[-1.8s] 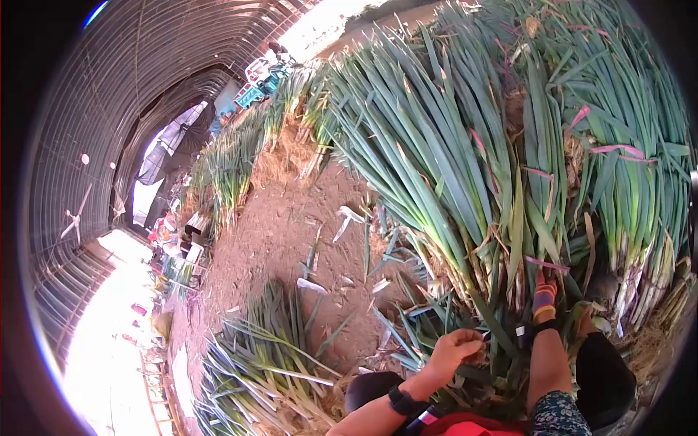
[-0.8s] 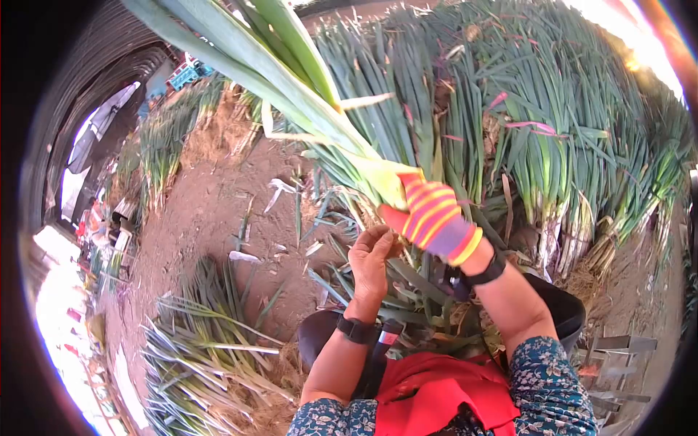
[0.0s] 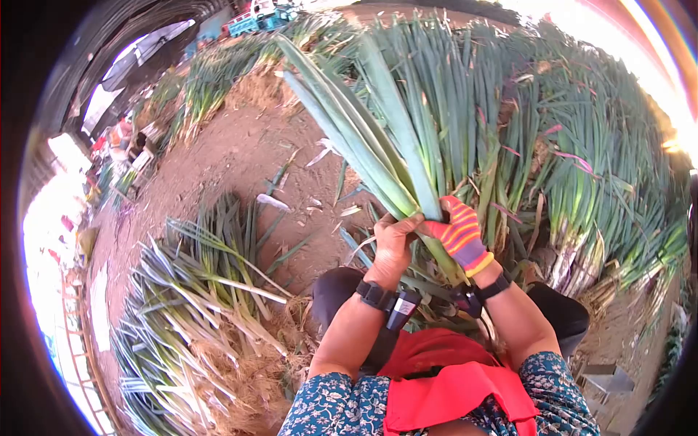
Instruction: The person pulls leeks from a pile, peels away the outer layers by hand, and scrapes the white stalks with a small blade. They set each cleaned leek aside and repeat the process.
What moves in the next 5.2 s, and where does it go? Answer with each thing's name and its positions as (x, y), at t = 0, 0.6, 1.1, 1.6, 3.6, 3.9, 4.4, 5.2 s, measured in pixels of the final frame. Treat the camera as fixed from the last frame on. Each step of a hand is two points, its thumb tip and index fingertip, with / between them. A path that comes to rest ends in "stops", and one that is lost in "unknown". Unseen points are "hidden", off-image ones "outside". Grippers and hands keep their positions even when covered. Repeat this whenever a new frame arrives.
leek with green leaves and white stalk: (409, 207) (388, 210) (400, 212) (408, 194) (328, 237) (346, 224) (328, 228) (277, 252)
left hand: (419, 217)/(417, 206) (389, 211)/(387, 196) (407, 207)/(402, 197) (453, 234)/(455, 233) (313, 215)/(318, 218) (324, 200)/(329, 207) (345, 215)/(345, 224) (271, 230)/(271, 241)
right hand: (421, 224)/(433, 208) (512, 297)/(516, 284) (439, 295)/(445, 280) (468, 269)/(481, 255) (501, 284)/(512, 266) (457, 281)/(459, 264) (457, 291)/(462, 281) (436, 282)/(436, 263)

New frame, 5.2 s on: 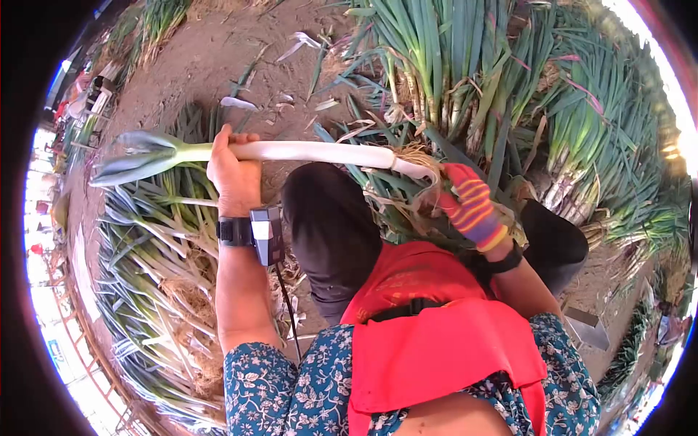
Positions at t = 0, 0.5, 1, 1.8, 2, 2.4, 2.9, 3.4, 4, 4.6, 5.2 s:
leek with green leaves and white stalk: (234, 152) (184, 183) (159, 243) hidden hidden hidden hidden hidden hidden hidden hidden
leek with green leaves and white stalk: hidden hidden hidden (479, 99) (505, 87) (511, 118) (461, 58) (422, 115) (383, 131) (359, 107) (387, 142)
left hand: (227, 125)/(228, 139) (182, 159)/(192, 165) (143, 204)/(140, 201) (486, 119)/(481, 122) (488, 109)/(485, 111) (517, 127)/(507, 115) (471, 233)/(475, 213) (444, 138)/(439, 124) (399, 142)/(399, 132) (382, 111)/(381, 83) (392, 158)/(401, 118)
right hand: (443, 188)/(445, 164) (469, 178)/(470, 178) (471, 195)/(471, 181) (467, 134)/(475, 133) (491, 146)/(489, 139) (496, 218)/(514, 202) (511, 184)/(525, 162) (490, 181)/(497, 149) (450, 192)/(452, 163) (491, 182)/(503, 156) (448, 211)/(449, 206)

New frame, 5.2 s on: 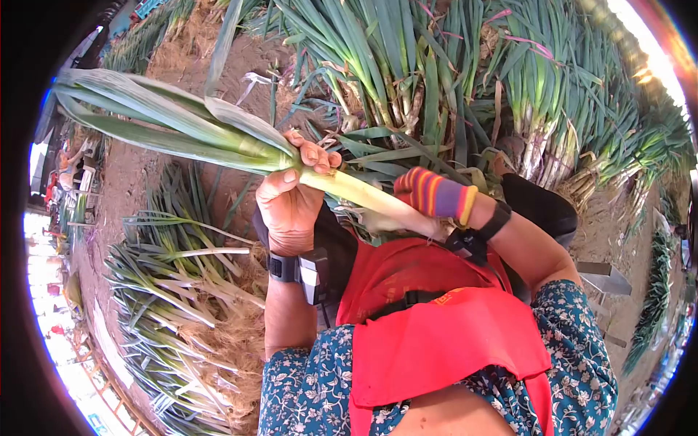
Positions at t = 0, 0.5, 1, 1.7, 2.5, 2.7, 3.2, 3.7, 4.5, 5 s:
leek with green leaves and white stalk: (286, 163) (285, 182) (237, 153) (270, 166) (158, 288) hidden hidden hidden hidden hidden
leek with green leaves and white stalk: hidden hidden hidden hidden hidden (421, 68) (442, 59) (451, 67) (340, 77) (316, 92)
left hand: (291, 176)/(295, 139) (284, 176)/(278, 153) (228, 142)/(237, 139) (269, 144)/(269, 153) (147, 271)/(144, 269) (254, 113)/(254, 110) (387, 95)/(389, 97) (413, 76)/(412, 78) (374, 92)/(373, 68) (343, 91)/(338, 87)
right hand: (398, 203)/(400, 199) (460, 187)/(468, 190) (407, 181)/(404, 165) (507, 216)/(502, 195) (417, 159)/(417, 152) (408, 120)/(416, 114) (431, 98)/(429, 103) (469, 195)/(459, 190) (379, 115)/(368, 97) (383, 178)/(376, 152)

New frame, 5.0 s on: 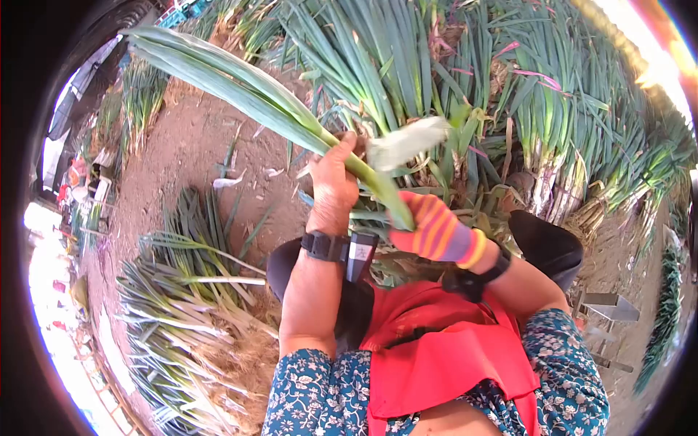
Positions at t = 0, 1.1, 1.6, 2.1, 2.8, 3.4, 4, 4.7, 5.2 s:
leek with green leaves and white stalk: (333, 147) (339, 144) (354, 147) (320, 153) (304, 155) (334, 156) (302, 159) (284, 178) (308, 177)
left hand: (358, 145)/(353, 141) (314, 137)/(332, 128) (351, 145)/(358, 143) (318, 146)/(319, 145) (301, 150)/(305, 147) (324, 152)/(340, 149) (276, 149)/(310, 148) (248, 164)/(278, 163) (300, 154)/(316, 169)
right hand: (395, 233)/(389, 207) (414, 194)/(403, 191) (366, 166)/(373, 149) (415, 231)/(409, 201) (409, 190)/(406, 174) (412, 204)/(414, 201) (413, 221)/(416, 208) (497, 203)/(500, 204) (402, 232)/(403, 222)

